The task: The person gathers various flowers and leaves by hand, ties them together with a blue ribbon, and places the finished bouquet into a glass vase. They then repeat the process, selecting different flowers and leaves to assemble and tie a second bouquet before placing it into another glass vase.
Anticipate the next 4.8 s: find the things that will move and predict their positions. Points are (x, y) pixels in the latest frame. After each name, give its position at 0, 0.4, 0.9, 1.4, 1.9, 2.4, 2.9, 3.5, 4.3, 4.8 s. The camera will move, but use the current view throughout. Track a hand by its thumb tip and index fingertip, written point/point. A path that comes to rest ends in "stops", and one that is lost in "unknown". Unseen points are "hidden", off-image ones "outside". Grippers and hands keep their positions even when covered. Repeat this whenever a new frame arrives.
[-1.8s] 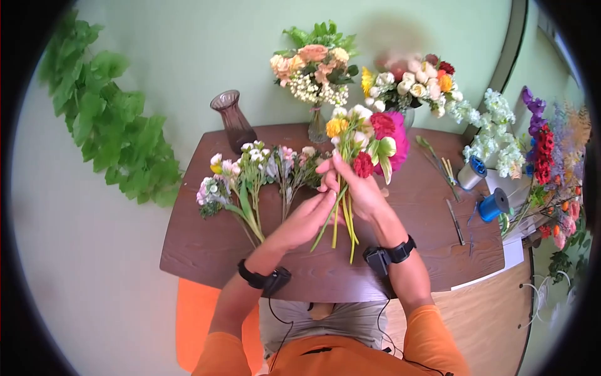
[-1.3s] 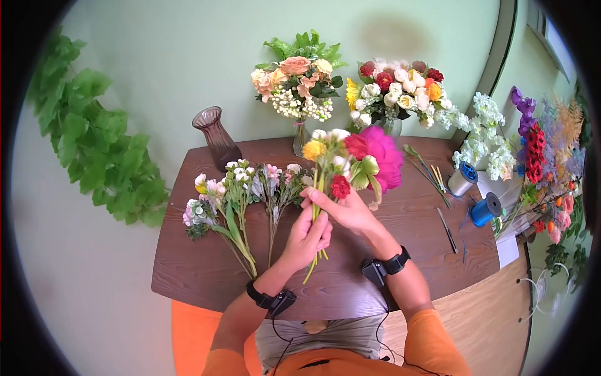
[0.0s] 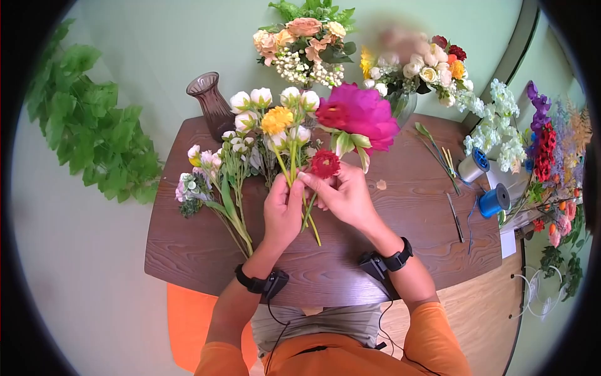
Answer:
bunch with magenta peony and white, yellow and red flowers: (310, 141) (313, 135) (341, 134) (351, 134) (323, 134) (326, 129) (317, 127) (329, 134) (361, 163) (361, 168)
left hand: (296, 182)/(299, 173) (295, 180)/(302, 169) (300, 182)/(307, 178) (316, 195)/(320, 195) (303, 184)/(311, 189) (298, 179)/(308, 182) (310, 181)/(311, 181) (313, 183)/(320, 180) (349, 196)/(356, 196) (346, 221)/(337, 205)
right hand: (307, 179)/(306, 175) (310, 173)/(308, 172) (333, 154)/(334, 157) (325, 161)/(328, 163) (324, 163)/(321, 164) (324, 167)/(323, 162) (320, 171)/(319, 167) (329, 170)/(328, 171) (352, 182)/(354, 195) (360, 179)/(365, 201)

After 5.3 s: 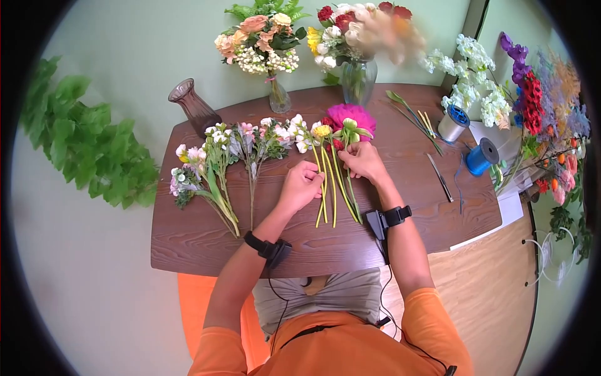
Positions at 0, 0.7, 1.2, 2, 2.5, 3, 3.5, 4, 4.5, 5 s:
bunch with magenta peony and white, yellow and red flowers: (335, 139) (335, 138) (335, 134) (319, 125) stops
bouquet of peach roses, white berries and ferns: (259, 45) (259, 45) (259, 45) (259, 45) (247, 45) (260, 45) (265, 45) (266, 46) (251, 5) outside
left hand: (323, 175)/(318, 170) (328, 166)/(324, 167) (303, 163)/(296, 162) (283, 161)/(286, 171) (288, 163)/(292, 171) (293, 165)/(297, 175) (258, 113)/(258, 109) (284, 89)/(280, 87) (288, 86)/(278, 86) (280, 87)/(260, 62)
right hand: (341, 154)/(348, 162) (335, 157)/(342, 163) (352, 135)/(365, 148) (271, 84)/(288, 78) (259, 71)/(261, 64) (264, 75)/(264, 71) (266, 76)/(267, 73) (268, 74)/(269, 69) (262, 35)/(265, 41) (249, 10)/(249, 27)

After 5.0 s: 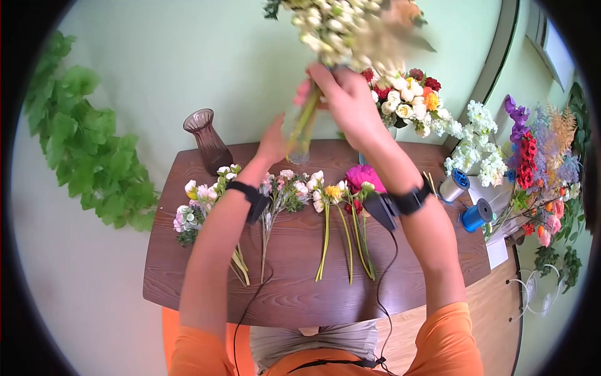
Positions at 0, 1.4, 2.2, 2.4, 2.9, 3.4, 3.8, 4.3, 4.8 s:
bouquet of peach roses, white berries and ferns: (349, 28) (238, 182) (283, 181) (284, 181) (274, 181) (272, 186) (273, 186) (264, 184) (265, 186)
piece of blue ribbon: hidden (280, 210) (286, 231) (284, 231) (284, 233) (283, 241) stops
left hand: (304, 140)/(288, 110) (281, 219)/(296, 214) (289, 251)/(303, 230) (290, 249)/(303, 233) (283, 243)/(293, 226) (284, 248)/(292, 235) (280, 249)/(290, 233) (275, 241)/(287, 226) (276, 241)/(290, 234)
right hand: (316, 67)/(306, 82) (302, 245)/(310, 188) (296, 238)/(302, 234) (294, 237)/(300, 238) (297, 236)/(299, 230) (295, 238)/(298, 233) (297, 236)/(299, 231) (292, 229)/(295, 226) (291, 225)/(294, 228)

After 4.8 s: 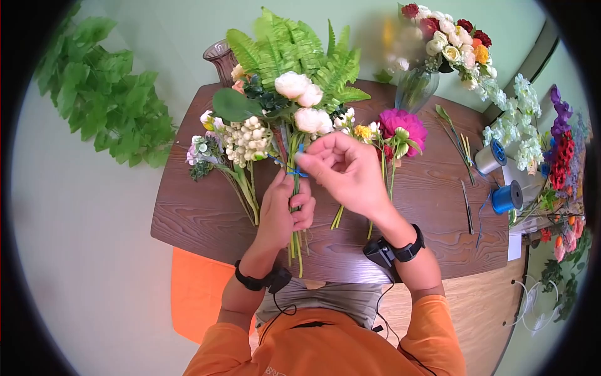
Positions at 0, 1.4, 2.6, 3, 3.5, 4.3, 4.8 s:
bouquet of peach roses, white berries and ferns: (282, 103) (286, 101) (301, 104) (301, 106) (298, 103) (291, 112) (289, 108)
piece of blue ribbon: (297, 171) (294, 170) (292, 180) (297, 182) (294, 180) (296, 185) (293, 179)
left hand: (291, 174)/(308, 168) (292, 188)/(305, 156) (285, 186)/(312, 170) (291, 188)/(308, 157) (271, 167)/(309, 167) (274, 180)/(302, 169) (275, 175)/(302, 170)
right hand: (310, 155)/(313, 160) (312, 184)/(312, 172) (313, 193)/(312, 181) (312, 193)/(315, 183) (312, 195)/(308, 180) (314, 197)/(316, 184) (308, 187)/(309, 177)

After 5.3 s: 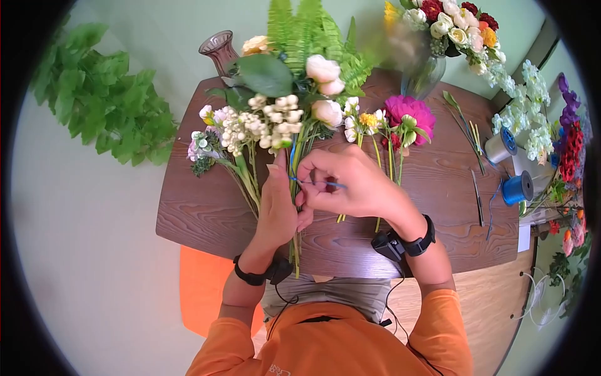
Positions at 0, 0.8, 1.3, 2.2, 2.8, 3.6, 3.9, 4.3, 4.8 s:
bouquet of peach roses, white berries and ferns: (289, 92) (295, 92) (286, 85) (283, 89) (280, 91) (285, 97) (311, 100) (273, 88) (257, 102)
piece of blue ribbon: (298, 180) (300, 181) (292, 175) (287, 169) (286, 178) (279, 182) (294, 193) (310, 189) (493, 159)
left hand: (269, 161)/(297, 146) (297, 182)/(305, 146) (291, 176)/(294, 145) (279, 168)/(300, 159) (281, 174)/(299, 161) (282, 168)/(296, 165) (307, 188)/(305, 164) (271, 162)/(275, 148) (257, 170)/(266, 173)
right hand: (311, 191)/(311, 180) (317, 199)/(319, 185) (317, 189)/(319, 171) (309, 176)/(317, 159) (308, 192)/(309, 178) (304, 200)/(316, 195) (302, 201)/(326, 201) (323, 203)/(334, 197) (503, 155)/(503, 166)

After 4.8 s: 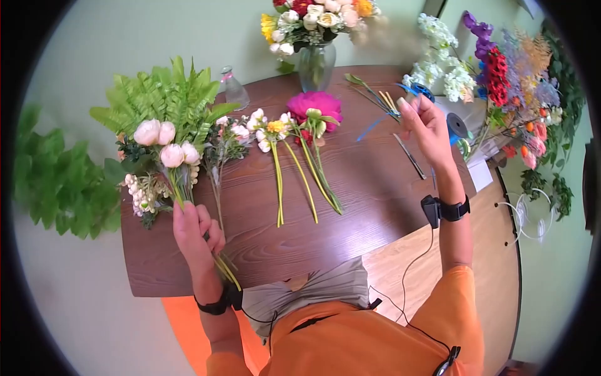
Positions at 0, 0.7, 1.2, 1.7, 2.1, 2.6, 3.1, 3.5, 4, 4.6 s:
bouquet of peach roses, white berries and ferns: (167, 146) (176, 154) (171, 155) (168, 141) (261, 117) (273, 111) (273, 103) (291, 95) (296, 105) (297, 116)
piece of blue ribbon: (391, 113) (425, 156) (432, 141) (431, 155) stops
left hand: (184, 203)/(193, 203) (197, 215)/(207, 223) (197, 218)/(203, 211) (200, 206)/(202, 186) (264, 173)/(257, 156) (274, 165)/(260, 146) (258, 156)/(242, 138) (274, 146)/(262, 131) (272, 148)/(267, 144) (277, 148)/(277, 143)
right hand: (402, 106)/(408, 116) (433, 153)/(431, 154) (456, 157)/(441, 137) (374, 175)/(374, 161) (263, 163)/(266, 169) (284, 147)/(283, 148) (307, 141)/(297, 131) (331, 130)/(318, 126) (338, 129)/(347, 136) (290, 164)/(291, 171)

